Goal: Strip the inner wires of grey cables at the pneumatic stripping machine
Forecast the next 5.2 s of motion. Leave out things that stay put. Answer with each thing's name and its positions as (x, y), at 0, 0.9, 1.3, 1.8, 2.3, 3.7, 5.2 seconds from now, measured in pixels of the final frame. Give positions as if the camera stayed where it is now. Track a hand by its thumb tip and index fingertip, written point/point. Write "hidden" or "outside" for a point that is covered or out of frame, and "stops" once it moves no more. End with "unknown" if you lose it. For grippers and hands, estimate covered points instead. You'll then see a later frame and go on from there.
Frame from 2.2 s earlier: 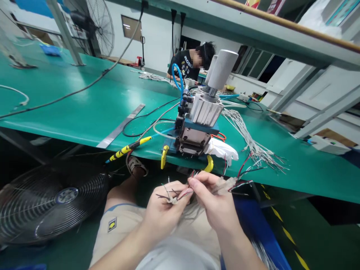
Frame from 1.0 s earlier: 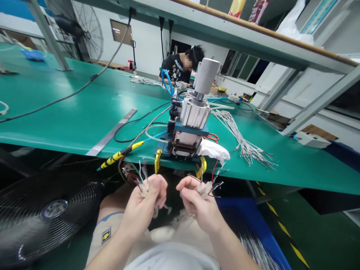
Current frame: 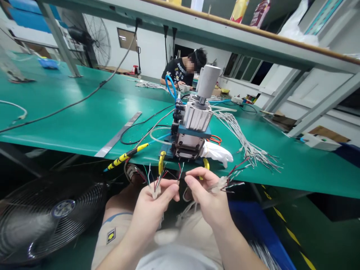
bunch of grey cables with coloured inner wires: (220, 185) (220, 182) (220, 178) (218, 183) (216, 190) (211, 189) (211, 182)
left hand: (178, 183)/(176, 186) (177, 184)/(180, 191) (177, 186)/(179, 192) (182, 191)/(181, 195) (179, 187)/(180, 192) (176, 185)/(174, 185) (176, 185)/(172, 188)
right hand: (188, 176)/(186, 176) (189, 175)/(186, 178) (189, 173)/(186, 173) (183, 181)/(186, 184) (183, 181)/(185, 188) (178, 178)/(181, 183) (177, 182)/(177, 186)

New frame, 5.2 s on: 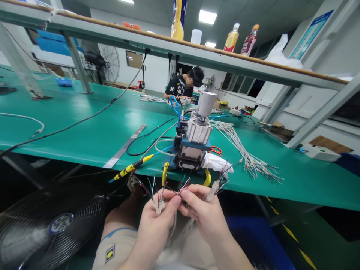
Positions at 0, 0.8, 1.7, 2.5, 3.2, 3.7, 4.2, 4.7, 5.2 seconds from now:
bunch of grey cables with coloured inner wires: (159, 206) (160, 208) (168, 214) (171, 228) (168, 220) (165, 218) (170, 217) (165, 211) (165, 211)
bunch of grey cables with coloured inner wires: (213, 192) (212, 187) (215, 187) (215, 199) (215, 193) (216, 196) (217, 199) (214, 193) (215, 195)
left hand: (180, 195)/(176, 199) (184, 198)/(180, 204) (187, 203)/(186, 214) (192, 208)/(187, 233) (188, 203)/(183, 216) (185, 206)/(182, 220) (189, 210)/(185, 221) (184, 199)/(183, 219) (182, 197)/(183, 217)
right hand: (182, 191)/(181, 196) (181, 188)/(179, 190) (185, 186)/(191, 197) (183, 194)/(192, 205) (186, 197)/(194, 209) unknown

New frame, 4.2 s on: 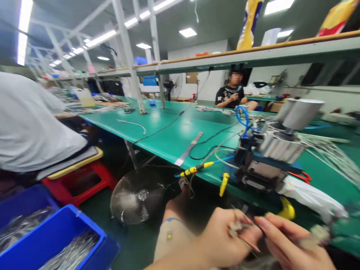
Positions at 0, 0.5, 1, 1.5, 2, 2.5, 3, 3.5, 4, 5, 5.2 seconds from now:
bunch of grey cables with coloured inner wires: (236, 228) (231, 218) (231, 219) (231, 217) (238, 233) (236, 192) (237, 179) (235, 178) (234, 178) (235, 213) (238, 222)
bunch of grey cables with coloured inner wires: (313, 238) (307, 229) (309, 231) (306, 226) (308, 223) (317, 218) (313, 224) (309, 226) (309, 229) (323, 228) (323, 226)
left hand: (262, 231)/(254, 241) (254, 215)/(253, 238) (251, 212)/(252, 235) (253, 215)/(251, 236) (258, 226)/(255, 253) (256, 188)/(259, 203) (255, 174)/(256, 187) (254, 174)/(255, 186) (253, 174)/(254, 186) (260, 210)/(262, 232) (263, 219)/(265, 242)
right hand: (259, 226)/(259, 223) (258, 212)/(252, 215) (258, 208)/(254, 217) (254, 207)/(248, 212) (259, 208)/(265, 226) (273, 196)/(262, 190) (267, 203)/(260, 204) (265, 205)/(258, 206) (265, 207)/(257, 208) (268, 206)/(260, 204) (266, 203)/(269, 213)

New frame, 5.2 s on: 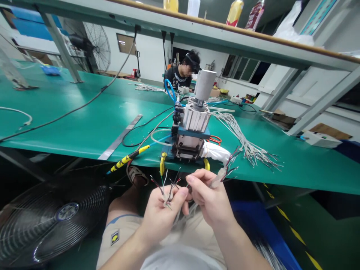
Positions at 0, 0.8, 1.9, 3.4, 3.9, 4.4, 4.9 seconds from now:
bunch of grey cables with coloured inner wires: (168, 202) (163, 203) (162, 207) (170, 160) (170, 159) (170, 159) (170, 174)
bunch of grey cables with coloured inner wires: (219, 177) (221, 187) (221, 190) (221, 180) (221, 181) (221, 183) (224, 184)
left hand: (187, 188)/(189, 206) (183, 194)/(185, 213) (182, 197)/(184, 221) (182, 151)/(186, 161) (183, 151)/(187, 161) (183, 151)/(187, 161) (185, 164)/(190, 175)
right hand: (187, 175)/(191, 182) (187, 186)/(187, 189) (185, 194)/(182, 201) (197, 176)/(193, 179) (195, 178)/(192, 181) (195, 179)/(192, 182) (197, 178)/(195, 180)

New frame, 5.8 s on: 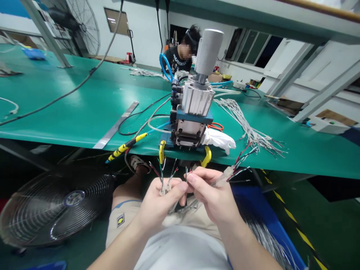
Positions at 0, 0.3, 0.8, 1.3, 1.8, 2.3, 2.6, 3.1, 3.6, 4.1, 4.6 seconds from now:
bunch of grey cables with coloured inner wires: (165, 191) (164, 190) (169, 192) (162, 181) (153, 179) (157, 185) (159, 187) (159, 190) (156, 188) (156, 187) (157, 185)
bunch of grey cables with coloured inner wires: (224, 177) (224, 176) (220, 183) (191, 181) (215, 178) (225, 173) (224, 168) (223, 165) (219, 173) (228, 176) (226, 180)
left hand: (188, 182)/(186, 203) (187, 181)/(182, 207) (187, 185)/(186, 196) (194, 187)/(194, 185) (173, 166)/(180, 167) (186, 180)/(187, 179) (187, 183)/(186, 179) (182, 180)/(183, 178) (177, 176)/(181, 188) (180, 176)/(181, 191) (182, 179)/(181, 186)
right hand: (188, 174)/(187, 181) (186, 175)/(185, 180) (185, 176)/(181, 178) (172, 194)/(168, 175) (195, 166)/(187, 163) (187, 162)/(191, 166) (189, 160)/(189, 164) (184, 163)/(187, 165) (186, 161)/(182, 163) (191, 163)/(192, 162) (190, 162)/(190, 169)

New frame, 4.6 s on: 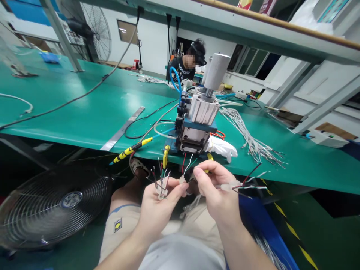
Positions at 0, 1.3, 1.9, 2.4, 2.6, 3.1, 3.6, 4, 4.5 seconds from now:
bunch of grey cables with coloured inner wires: (162, 189) (163, 190) (167, 196) (168, 197) (165, 192) (168, 184) (164, 182) stops
bunch of grey cables with coloured inner wires: (229, 187) (225, 183) (224, 174) (219, 178) (218, 176) (223, 175) (220, 178) (218, 178) (215, 174)
left hand: (186, 184)/(184, 191) (187, 186)/(185, 191) (186, 189)/(189, 194) (183, 188)/(184, 193) (186, 187)/(186, 192) (192, 179)/(191, 183) (189, 173)/(189, 181) (188, 173)/(188, 183) (187, 177)/(186, 191)
right hand: (195, 168)/(195, 174) (195, 169)/(191, 169) (191, 172)/(189, 173) (186, 175)/(186, 181) (190, 172)/(186, 175) (192, 168)/(191, 173) (192, 165)/(185, 165) (190, 167)/(184, 169) (186, 171)/(186, 175)

